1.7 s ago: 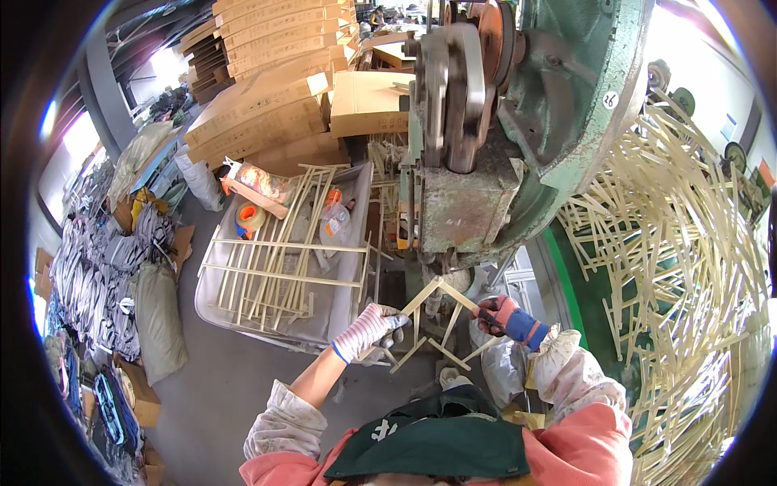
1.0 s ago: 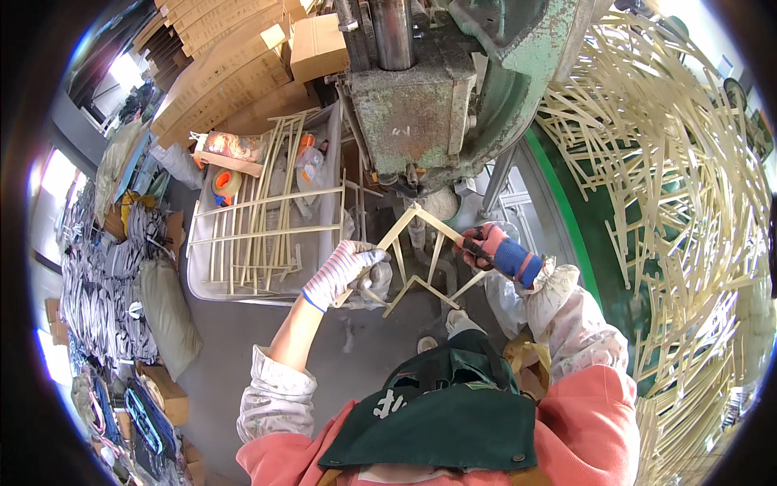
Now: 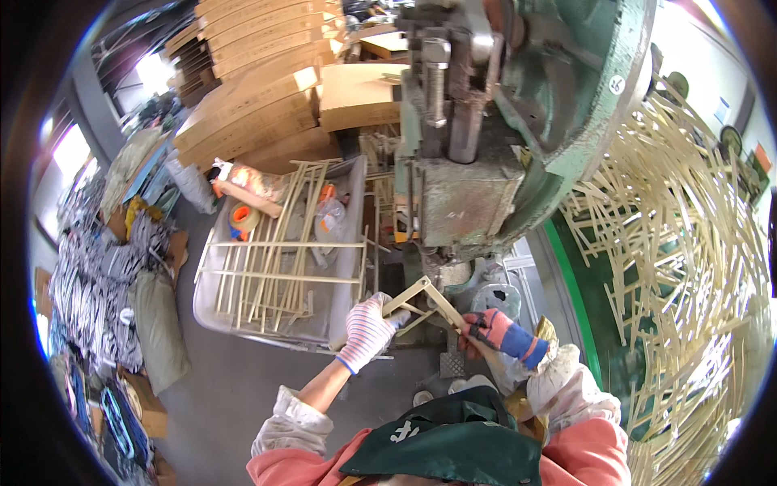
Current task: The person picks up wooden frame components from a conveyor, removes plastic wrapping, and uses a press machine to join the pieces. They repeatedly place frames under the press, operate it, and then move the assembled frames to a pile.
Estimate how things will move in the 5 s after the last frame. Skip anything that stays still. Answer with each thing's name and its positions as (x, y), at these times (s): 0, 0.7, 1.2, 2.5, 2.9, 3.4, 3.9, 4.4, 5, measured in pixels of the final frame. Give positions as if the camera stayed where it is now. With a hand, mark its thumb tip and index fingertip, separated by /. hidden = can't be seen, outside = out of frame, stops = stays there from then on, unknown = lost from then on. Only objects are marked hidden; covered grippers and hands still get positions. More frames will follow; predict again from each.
cream slatted folding frame: (425, 306) (293, 429) (406, 462) (451, 328) (445, 329) (449, 327) (450, 324) (447, 315) (447, 312)
left hand: (410, 315)/(393, 306) (118, 449)/(123, 443) (250, 479)/(246, 467) (447, 293)/(441, 310) (436, 313)/(434, 328) (433, 307)/(426, 289) (432, 296)/(427, 278) (433, 290)/(430, 274) (435, 284)/(431, 272)
right hand: (467, 329)/(459, 332) (486, 316)/(478, 305) (477, 415)/(464, 399) (467, 289)/(465, 289) (444, 282)/(448, 281) (442, 269)/(440, 277) (444, 280)/(442, 276) (441, 275)/(439, 286) (442, 281)/(439, 286)

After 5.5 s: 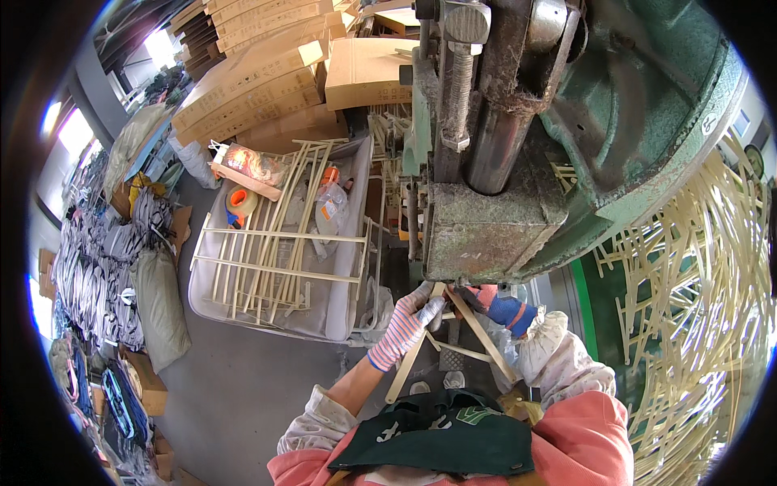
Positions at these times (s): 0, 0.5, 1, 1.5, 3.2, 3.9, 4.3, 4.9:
cream slatted folding frame: (444, 326) (444, 325) (442, 317) (447, 317) (719, 371) hidden (763, 271) (771, 308)
left hand: (441, 300)/(448, 292) (442, 302)/(447, 287) (404, 345)/(410, 354) (401, 339)/(407, 349) (688, 459)/(692, 453) unknown
right hand: (453, 288)/(452, 286) (452, 293)/(450, 287) (484, 333)/(479, 323) (493, 321)/(485, 317) unknown

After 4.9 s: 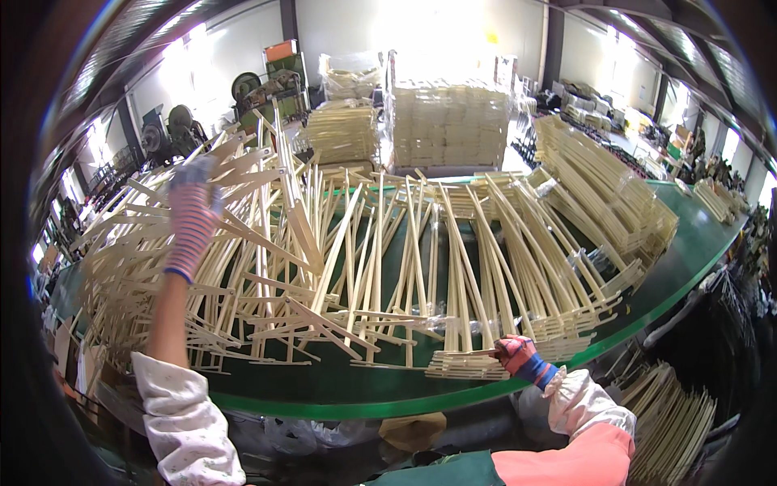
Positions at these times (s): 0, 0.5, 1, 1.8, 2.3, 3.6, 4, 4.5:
cream slatted folding frame: (498, 277) (577, 207) (613, 288) outside outside outside outside outside
left hand: (216, 188)/(212, 157) (462, 305)/(461, 265) (634, 300)/(658, 236) outside outside unknown
right hand: (494, 353)/(502, 350) (612, 250)/(615, 250) (555, 341)/(565, 326) outside/(296, 475) outside (324, 467)/(330, 469) (325, 441)/(327, 447) (285, 243)/(281, 249)

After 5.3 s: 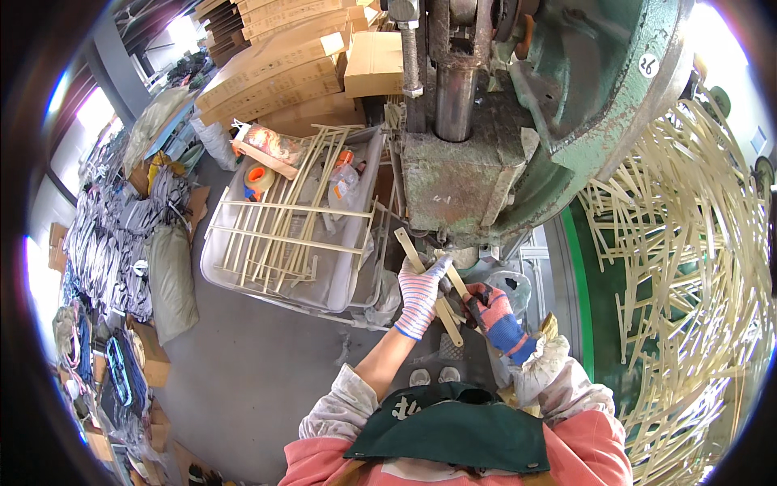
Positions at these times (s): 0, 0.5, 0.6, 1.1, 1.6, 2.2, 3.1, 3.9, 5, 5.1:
cream slatted folding frame: (442, 292) (436, 302) (429, 309) (435, 311) (431, 310) (430, 310) (415, 310) (434, 303) (432, 297) (433, 295)
left hand: (447, 258)/(431, 261) (436, 269)/(424, 267) (418, 277)/(412, 270) (425, 298)/(424, 275) (418, 301)/(419, 271) (416, 297)/(419, 270) (397, 304)/(402, 279) (416, 319)/(427, 292) (425, 288)/(433, 266) (421, 290)/(428, 270)
right hand: (464, 296)/(460, 294) (457, 257)/(458, 255) (456, 255)/(457, 253) (463, 256)/(463, 253) (461, 259)/(458, 255) (449, 247)/(444, 241) (432, 322)/(431, 320) (470, 303)/(470, 300) (465, 303)/(443, 273) (466, 309)/(459, 296)

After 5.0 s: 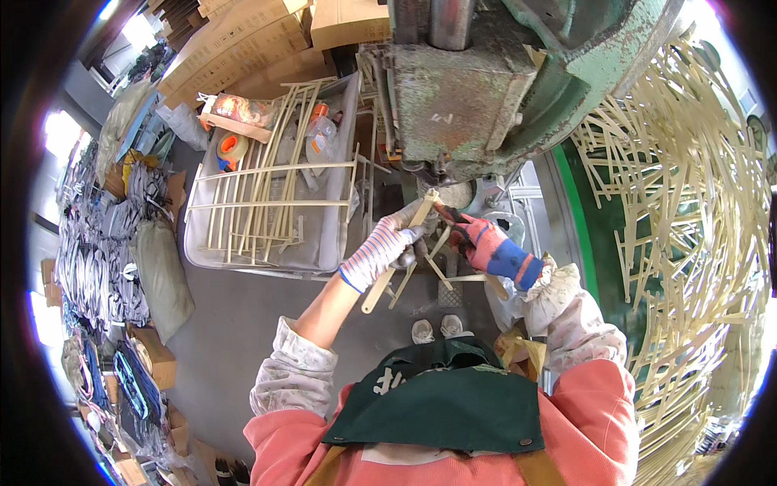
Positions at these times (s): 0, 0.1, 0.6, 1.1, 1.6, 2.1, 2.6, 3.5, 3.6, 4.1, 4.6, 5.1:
cream slatted folding frame: (431, 241) (432, 239) (433, 237) (433, 220) (345, 308) (403, 346) (438, 327) (447, 243) (448, 243) (444, 248) (429, 241) (434, 238)
left hand: (423, 232)/(428, 207) (419, 234)/(424, 212) (401, 244)/(405, 255) (410, 240)/(402, 228) (184, 290)/(183, 286) (242, 371)/(248, 368) (426, 359)/(430, 347) (438, 197)/(438, 200) (439, 202)/(437, 207) (419, 213)/(411, 191) (421, 213)/(420, 191) (430, 211)/(427, 189)
right hand: (466, 244)/(440, 214) (468, 251)/(459, 237) (481, 246)/(479, 247) (475, 249)/(474, 251) (536, 259)/(536, 258) (554, 307)/(552, 306) (486, 300)/(488, 297) (470, 191)/(468, 189) (462, 187)/(460, 187) (444, 210)/(440, 192) (442, 203)/(441, 200) (444, 199)/(446, 204)

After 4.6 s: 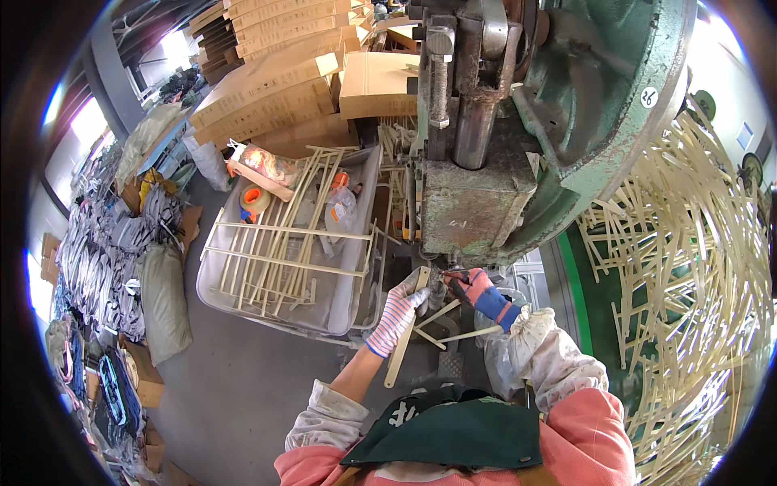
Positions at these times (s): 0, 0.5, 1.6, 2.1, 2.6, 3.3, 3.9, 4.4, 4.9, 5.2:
cream slatted folding frame: (435, 316) (439, 314) (437, 313) (443, 301) (441, 312) (461, 359) (626, 454) (701, 386) hidden (738, 139)
left hand: (430, 291)/(430, 271) (438, 290)/(436, 269) (441, 289)/(445, 275) (408, 328)/(412, 335) (402, 322)/(406, 330) (395, 356)/(395, 349) (622, 442)/(629, 432) (679, 472)/(681, 465) (671, 469)/(684, 461) (651, 409)/(662, 401)
right hand: (448, 281)/(448, 277) (450, 278)/(453, 282) (443, 283)/(441, 282) (482, 321)/(478, 317) (487, 310)/(483, 311) (539, 359)/(543, 349) unknown

